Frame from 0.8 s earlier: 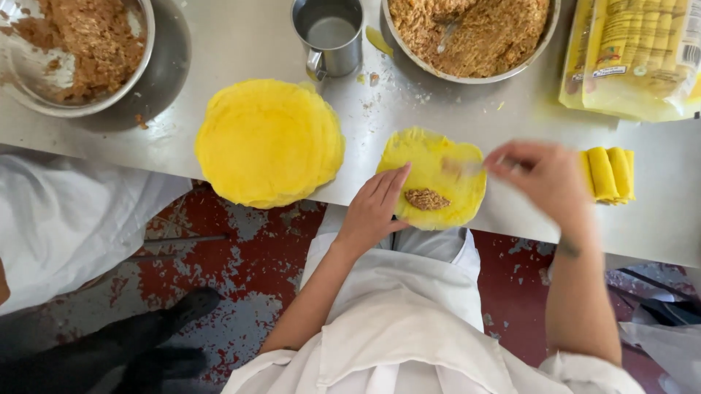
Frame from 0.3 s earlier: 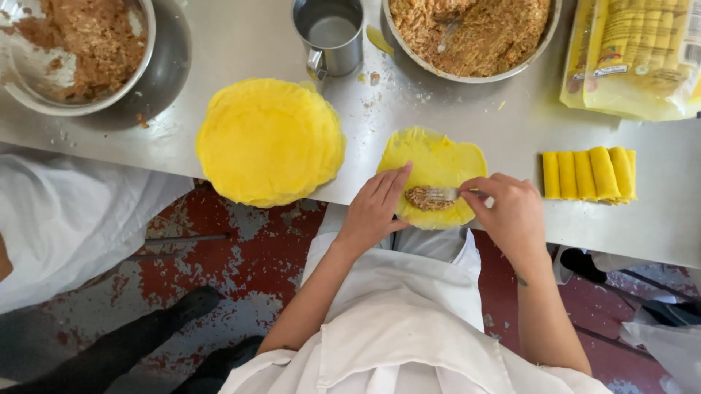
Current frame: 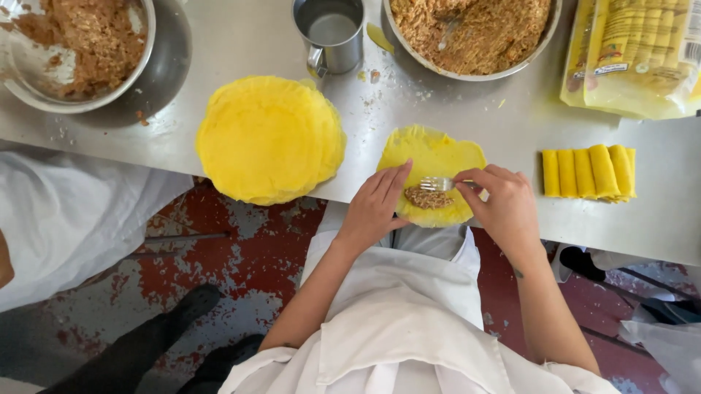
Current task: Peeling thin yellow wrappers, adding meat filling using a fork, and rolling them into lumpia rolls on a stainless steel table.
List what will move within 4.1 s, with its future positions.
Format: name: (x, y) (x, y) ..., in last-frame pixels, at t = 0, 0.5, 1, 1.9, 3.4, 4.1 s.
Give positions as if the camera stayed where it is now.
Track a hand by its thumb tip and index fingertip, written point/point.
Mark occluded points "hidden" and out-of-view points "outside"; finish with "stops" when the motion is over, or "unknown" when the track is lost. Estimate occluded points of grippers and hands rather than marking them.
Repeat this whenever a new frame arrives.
metal fork: (455, 184) (527, 59) (518, 40) stops
yellow lumpia wrapper with meat filling: (433, 176) (438, 173) (432, 163) (436, 158) (431, 157) (431, 144)
left hand: (421, 214)/(412, 163) (422, 191)/(409, 194) (437, 196)/(434, 170) (422, 173)/(423, 166) (423, 178)/(426, 165) (425, 149)/(422, 140)
right hand: (458, 186)/(456, 181) (506, 91)/(523, 54) (433, 193)/(437, 160) (453, 171)/(454, 177) (437, 184)/(437, 173) (446, 145)/(444, 139)

